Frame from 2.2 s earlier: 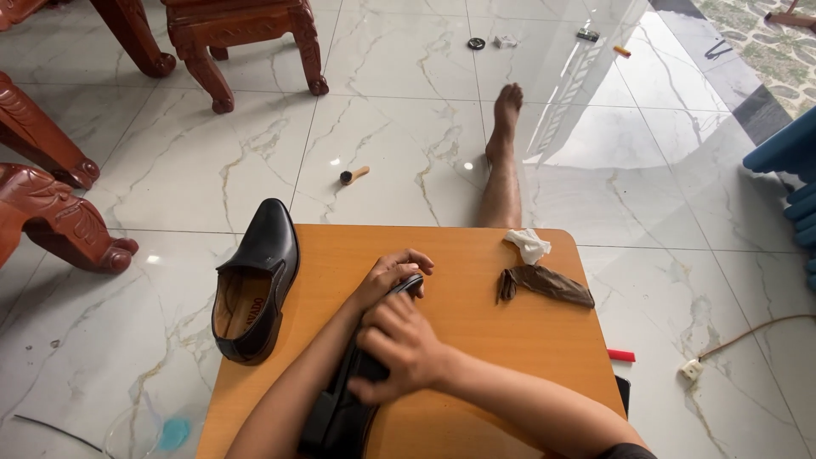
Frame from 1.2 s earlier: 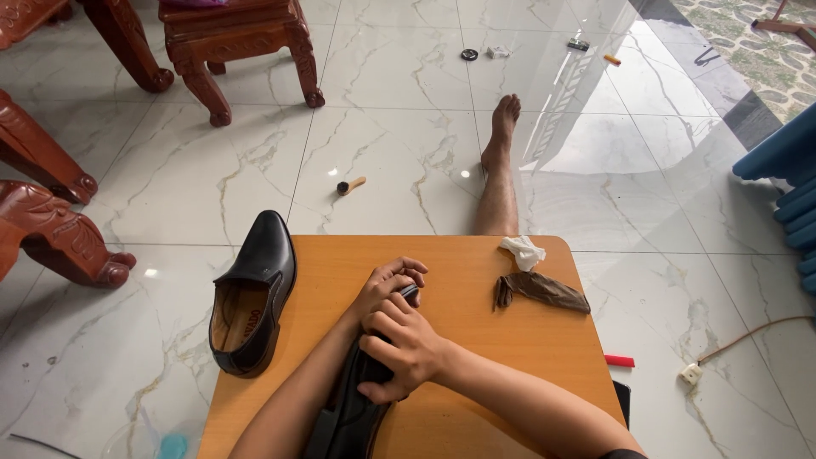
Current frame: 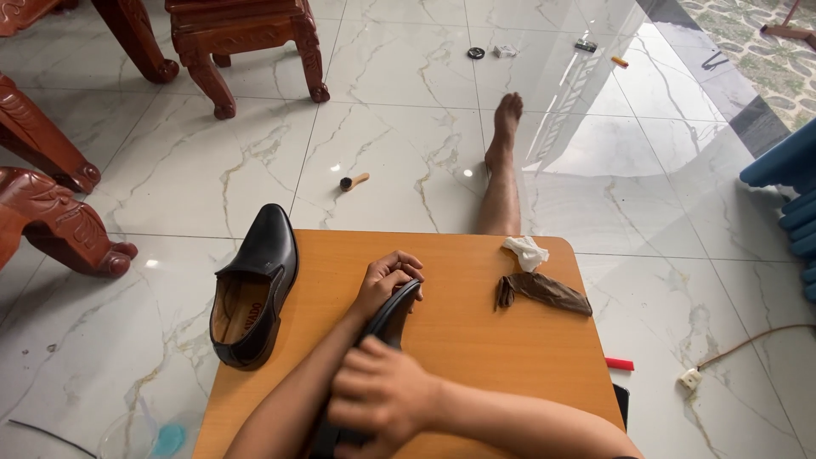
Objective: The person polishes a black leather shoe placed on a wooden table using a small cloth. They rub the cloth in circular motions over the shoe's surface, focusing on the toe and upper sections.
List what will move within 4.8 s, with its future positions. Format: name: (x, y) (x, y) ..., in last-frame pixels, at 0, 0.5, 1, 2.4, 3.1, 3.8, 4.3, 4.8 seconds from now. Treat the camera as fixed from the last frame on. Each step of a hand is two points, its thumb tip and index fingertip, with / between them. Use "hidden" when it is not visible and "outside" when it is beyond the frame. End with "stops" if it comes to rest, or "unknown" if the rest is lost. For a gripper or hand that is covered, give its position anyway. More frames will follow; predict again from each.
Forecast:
black leather loafer: (369, 363) (371, 370) (366, 377) (387, 384) (383, 364) (378, 381) stops
right hand: (332, 442)/(344, 409) (341, 447)/(339, 441) (345, 404)/(358, 375) outside (328, 444)/(332, 420) (356, 381)/(362, 359) (347, 399)/(354, 368) (351, 403)/(364, 378)

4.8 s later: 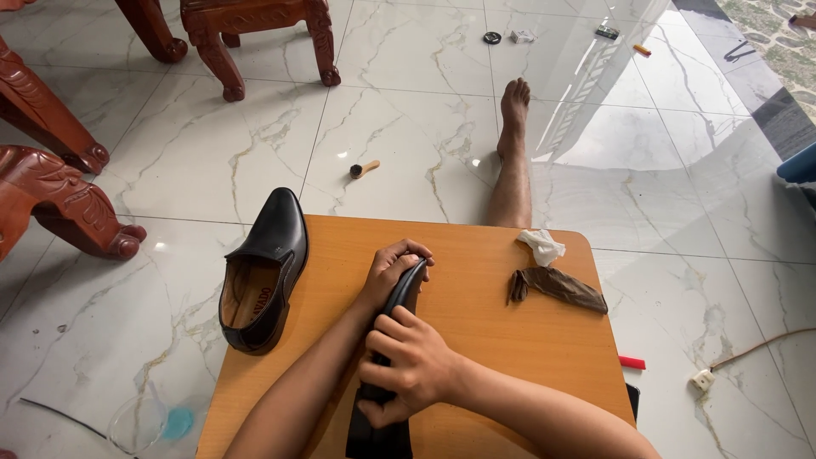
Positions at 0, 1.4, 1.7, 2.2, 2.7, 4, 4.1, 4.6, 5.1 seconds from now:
black leather loafer: (384, 372) (385, 373) (389, 349) (387, 368) (388, 359) (379, 381) (379, 381) (382, 373) (383, 363)
small black polishing sponge: (379, 377) (397, 370) (397, 373) (397, 380) hidden (384, 378) (385, 379) (388, 376) (385, 400)
left hand: (412, 259)/(428, 256) (411, 263)/(425, 258) (409, 267)/(424, 257) (408, 270)/(424, 258) (409, 271)/(425, 259) (406, 276)/(420, 271) (407, 273)/(418, 270) (406, 272)/(421, 267) (409, 273)/(426, 268)
right hand: (359, 396)/(373, 371) (383, 390)/(388, 359) (371, 423)/(386, 420) (379, 401)/(394, 368) (358, 431)/(379, 404) (364, 397)/(386, 376) (363, 397)/(385, 378) (367, 393)/(390, 375) (363, 414)/(389, 397)

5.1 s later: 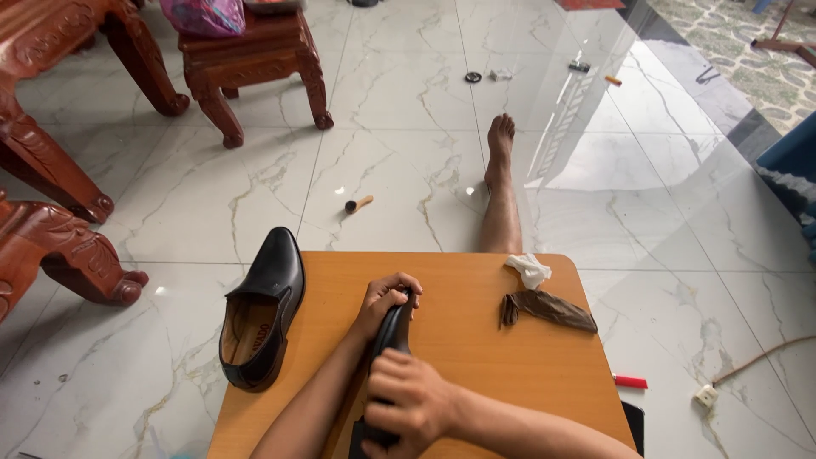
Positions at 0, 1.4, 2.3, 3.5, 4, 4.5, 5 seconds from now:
black leather loafer: (380, 389) (385, 410) (384, 402) (382, 407) stops
small black polishing sponge: (380, 421) (389, 387) (378, 422) (386, 405) (384, 415) (377, 431) (380, 391)
right hand: (359, 436)/(384, 418) (372, 406)/(388, 388) (360, 442)/(377, 415) (368, 432)/(385, 400) (363, 439)/(382, 408) (355, 450)/(379, 420) (359, 415)/(382, 387)

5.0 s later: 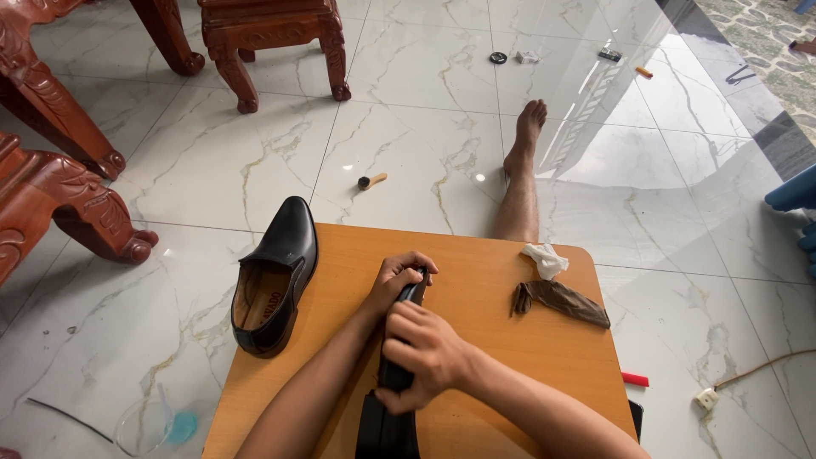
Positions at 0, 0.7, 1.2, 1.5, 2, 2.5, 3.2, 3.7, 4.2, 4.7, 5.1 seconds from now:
black leather loafer: (391, 382) (390, 383) (392, 385) (390, 385) (390, 383) (394, 360) (392, 373) (399, 365) (400, 362) (392, 373) (400, 361)
small black polishing sponge: (396, 365) (393, 393) (401, 367) (394, 382) (395, 372) (390, 383) (383, 400) (384, 401) (384, 402) (384, 404) hidden
right hand: (374, 386)/(398, 361) (372, 418)/(396, 388) (380, 387)/(400, 363) (373, 403)/(395, 378) (374, 394)/(399, 368) (367, 442)/(383, 422) (363, 412)/(385, 388) (355, 448)/(369, 445) (361, 450)/(371, 419) (367, 425)/(390, 398) (356, 446)/(374, 427)

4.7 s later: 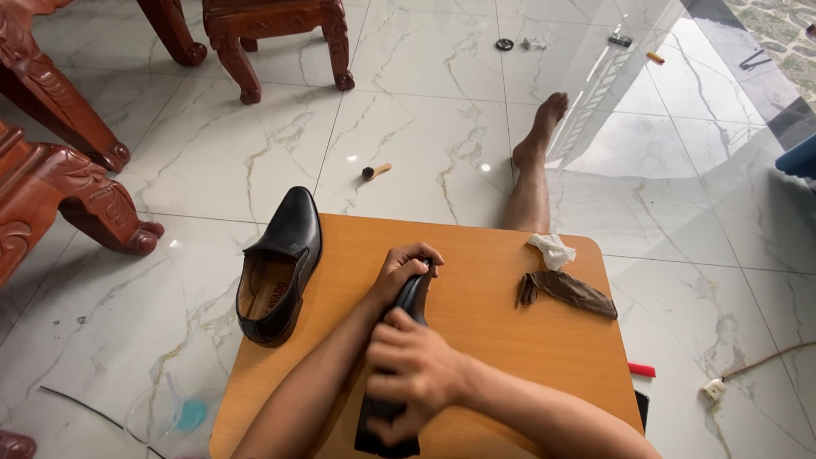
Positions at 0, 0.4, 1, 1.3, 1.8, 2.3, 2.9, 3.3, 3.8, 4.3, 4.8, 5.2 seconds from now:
black leather loafer: (394, 363) (402, 352) (395, 362) (401, 355) (391, 372) (390, 373) (381, 369) (385, 363) (379, 355) (376, 355) (382, 353) (387, 354)
small black polishing sponge: (386, 395) hidden hidden hidden (392, 345) (408, 320) (410, 319) (425, 296) (441, 258) (440, 266) (427, 269) (426, 273)
left hand: (421, 270)/(438, 265) (421, 269)/(439, 264) (422, 267)/(438, 266) (423, 265)/(437, 253) (427, 263)/(442, 264) (429, 262)/(442, 268) (427, 257)/(439, 270) (424, 257)/(423, 276) (408, 258)/(424, 260) (397, 256)/(416, 255) (383, 249)/(405, 246) (380, 248)/(406, 245)
right hand: (369, 417)/(392, 390) (358, 437)/(376, 418) (361, 416)/(378, 394) (365, 447)/(373, 434) (367, 358)/(391, 342) (372, 327)/(398, 308) (384, 329)/(405, 313) (401, 302)/(421, 291) (423, 259)/(444, 226) (418, 275)/(450, 259) (409, 280)/(438, 269) (410, 285)/(438, 278)

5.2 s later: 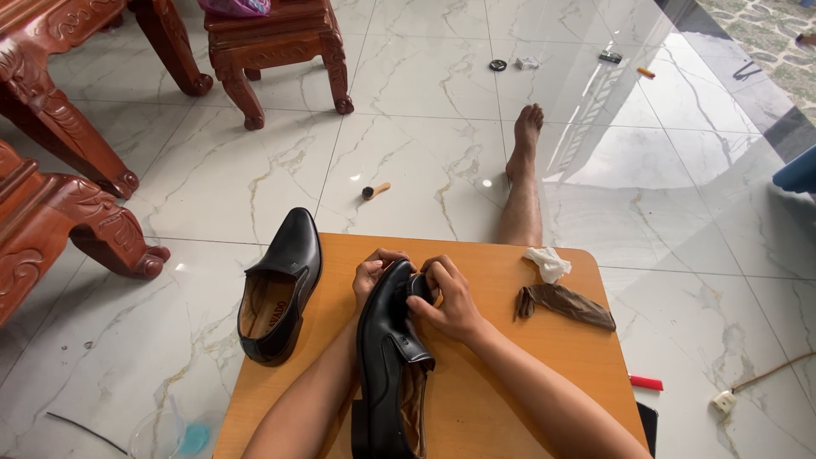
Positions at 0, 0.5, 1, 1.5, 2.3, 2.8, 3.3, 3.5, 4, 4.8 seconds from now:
black leather loafer: (388, 370) (389, 366) (394, 368) (401, 368) (404, 375) (403, 376) (407, 370) stops
small black polishing sponge: (422, 287) (417, 290) (419, 302) (423, 289) (422, 287) (418, 306) (422, 288) (421, 298) (417, 293) (415, 288)
left hand: (378, 265)/(402, 261) (370, 258)/(395, 254) (377, 259)/(401, 253) (388, 263)/(407, 258) (397, 267)/(414, 263) (396, 266)/(415, 263) (400, 261)/(418, 258) stops
right hand: (406, 300)/(434, 292) (404, 299)/(430, 291) (402, 321)/(430, 302) (406, 302)/(434, 290) (408, 305)/(432, 292) (403, 331)/(427, 308) (403, 309)/(436, 292) (405, 311)/(426, 299) (403, 314)/(423, 294) (403, 317)/(428, 292)

